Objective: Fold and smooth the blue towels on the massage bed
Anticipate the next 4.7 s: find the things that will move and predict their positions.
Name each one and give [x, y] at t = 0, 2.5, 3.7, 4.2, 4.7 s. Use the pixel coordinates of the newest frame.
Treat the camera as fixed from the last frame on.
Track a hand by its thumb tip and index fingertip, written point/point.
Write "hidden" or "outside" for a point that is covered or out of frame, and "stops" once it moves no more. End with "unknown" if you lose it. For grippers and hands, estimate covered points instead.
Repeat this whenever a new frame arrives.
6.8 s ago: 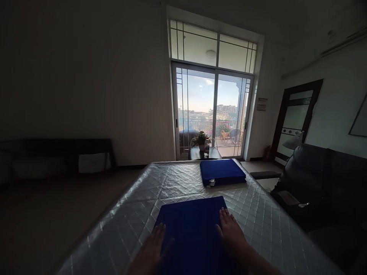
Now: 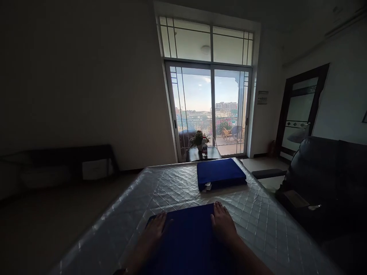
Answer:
folded blue towel: [189, 241] [193, 261] [220, 142] [219, 169] [219, 170]
right hand: [212, 214]/[214, 204] outside [245, 136]/[243, 137] unknown

